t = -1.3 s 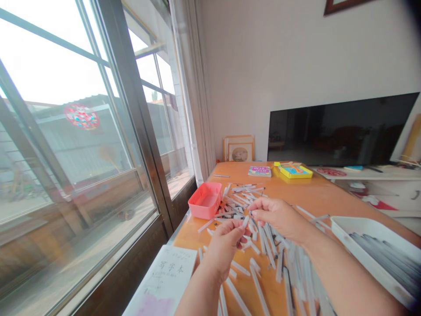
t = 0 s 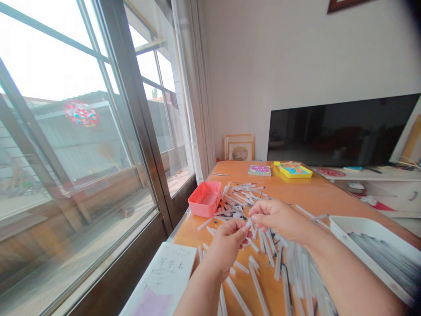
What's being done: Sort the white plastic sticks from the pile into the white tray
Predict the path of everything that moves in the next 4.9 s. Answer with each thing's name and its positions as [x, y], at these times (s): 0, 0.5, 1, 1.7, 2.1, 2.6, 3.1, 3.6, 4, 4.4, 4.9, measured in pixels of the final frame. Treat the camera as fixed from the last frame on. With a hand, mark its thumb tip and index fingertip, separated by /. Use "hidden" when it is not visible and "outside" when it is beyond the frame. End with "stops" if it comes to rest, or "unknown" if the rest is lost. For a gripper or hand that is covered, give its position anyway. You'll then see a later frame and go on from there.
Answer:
translucent white pen barrel: [245, 229] [248, 229] [246, 227] [247, 226] [247, 226] [235, 220] [231, 226] [238, 230] [239, 227] [243, 232] [242, 231]
left hand: [252, 228]/[252, 233] [253, 230]/[254, 236] [250, 225]/[253, 234] [250, 228]/[253, 230] [249, 224]/[254, 232] [231, 215]/[233, 212] [213, 207]/[217, 213] [216, 207]/[219, 208] [221, 209]/[222, 211] stops
right hand: [254, 218]/[252, 219] [254, 218]/[261, 225] [255, 210]/[259, 222] [252, 212]/[263, 223] [254, 207]/[252, 215] [235, 229]/[239, 234] [234, 231]/[241, 236] [234, 227]/[236, 241] [231, 228]/[237, 232] [237, 225]/[237, 237] [232, 227]/[240, 238]

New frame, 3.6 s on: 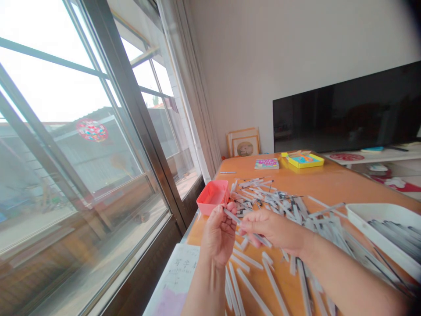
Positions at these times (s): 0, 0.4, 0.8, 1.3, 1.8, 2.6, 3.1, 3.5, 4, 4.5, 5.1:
translucent white pen barrel: [246, 227] [248, 224] [251, 228] [251, 227] [252, 229] [233, 220] [234, 221] [241, 221] [240, 217] [239, 217] [243, 217]
translucent pen cap: hidden hidden hidden hidden hidden hidden hidden [270, 215] [263, 217] stops
left hand: [223, 207]/[226, 207] [228, 208]/[229, 210] [229, 208]/[231, 209] [231, 209]/[232, 211] [231, 208]/[235, 208] [219, 206]/[222, 210] [214, 207]/[221, 211] [223, 207]/[226, 214] [224, 208]/[226, 214] [222, 208]/[226, 214] [228, 209]/[233, 215]
right hand: [241, 224]/[245, 238] [240, 225]/[247, 229] [244, 223]/[246, 234] [240, 224]/[249, 234] [245, 222]/[248, 235] [270, 255]/[269, 255] [262, 229]/[261, 228] [271, 212]/[276, 211] [269, 217]/[271, 217] [266, 223]/[266, 223] [266, 219]/[267, 221]

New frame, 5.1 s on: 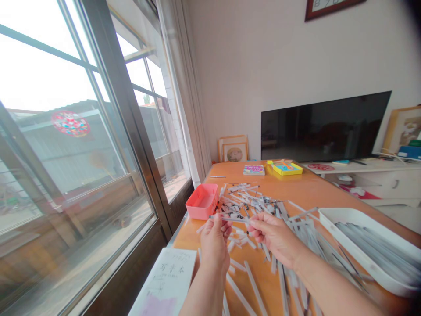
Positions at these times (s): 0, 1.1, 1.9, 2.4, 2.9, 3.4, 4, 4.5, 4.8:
translucent white pen barrel: [232, 219] [239, 220] [293, 173] [352, 198] hidden hidden hidden hidden hidden
left hand: [218, 212]/[222, 218] [229, 213]/[229, 217] outside outside outside outside [256, 223]/[253, 219] [246, 226]/[247, 223] [251, 230]/[253, 227]
right hand: [252, 221]/[253, 224] [251, 221]/[248, 221] [298, 179]/[293, 179] [361, 205]/[361, 206] unknown

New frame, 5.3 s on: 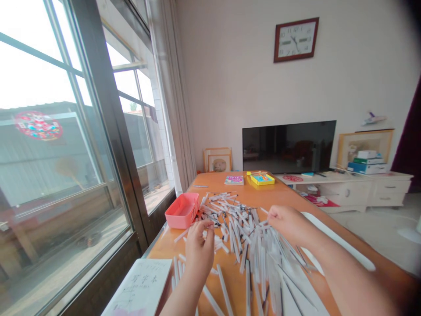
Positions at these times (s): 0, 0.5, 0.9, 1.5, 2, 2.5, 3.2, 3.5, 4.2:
left hand: [212, 228]/[213, 227] [213, 226]/[214, 228] [212, 226]/[213, 229] [212, 227]/[214, 231] [213, 228]/[215, 231] [216, 229]/[217, 234] [222, 229]/[213, 225] [219, 225]/[211, 223] [215, 228]/[215, 226]
right hand: [271, 221]/[272, 226] [253, 235]/[249, 236] [251, 236]/[252, 236] [251, 234]/[256, 236] [242, 239]/[243, 242] [239, 249]/[242, 252] [232, 247]/[237, 254] [230, 249]/[235, 255] [233, 240]/[236, 246]

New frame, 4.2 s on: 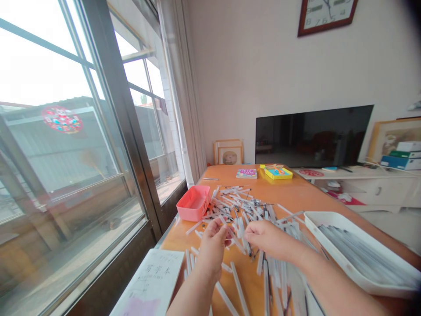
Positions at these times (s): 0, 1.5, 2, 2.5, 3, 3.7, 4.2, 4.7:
translucent white pen barrel: [232, 236] [211, 229] [210, 227] [211, 228] [219, 232] [235, 237] [235, 239] [232, 243]
thin pen refill: hidden hidden hidden hidden [233, 205] [249, 207] [241, 224] hidden
left hand: [229, 224]/[228, 222] [215, 225]/[214, 222] [214, 225]/[213, 222] [214, 226]/[214, 222] [221, 228]/[223, 222] [234, 237]/[243, 234] [237, 238]/[243, 237] [238, 234]/[240, 233]
right hand: [248, 237]/[251, 244] [241, 214]/[242, 215] [235, 214]/[237, 212] [233, 221]/[235, 220] [241, 210]/[239, 207] [258, 189]/[255, 189] [247, 200]/[247, 194] [237, 217]/[236, 227]

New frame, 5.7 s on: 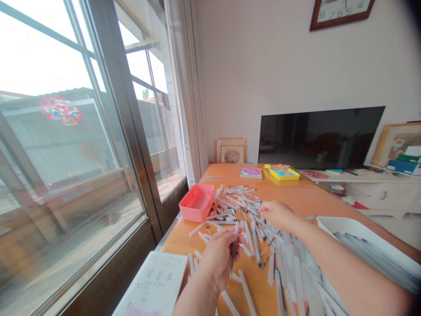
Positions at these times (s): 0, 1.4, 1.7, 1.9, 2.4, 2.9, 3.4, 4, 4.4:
translucent white pen barrel: [234, 246] [248, 257] [249, 256] [250, 252] [251, 249] [251, 249] [253, 244] stops
left hand: [239, 237]/[241, 232] [255, 252]/[261, 250] [256, 251]/[261, 250] [256, 251]/[261, 251] [256, 251]/[261, 253] [260, 249]/[262, 253] [260, 251]/[266, 249] [259, 249]/[267, 244] [259, 248]/[266, 244]
right hand: [263, 215]/[260, 217] [269, 226]/[265, 226] [269, 230]/[265, 231] [267, 232]/[262, 234] [264, 235]/[260, 238] [262, 234]/[261, 241] [259, 232]/[271, 250] [262, 234]/[268, 250] [262, 233]/[272, 252]

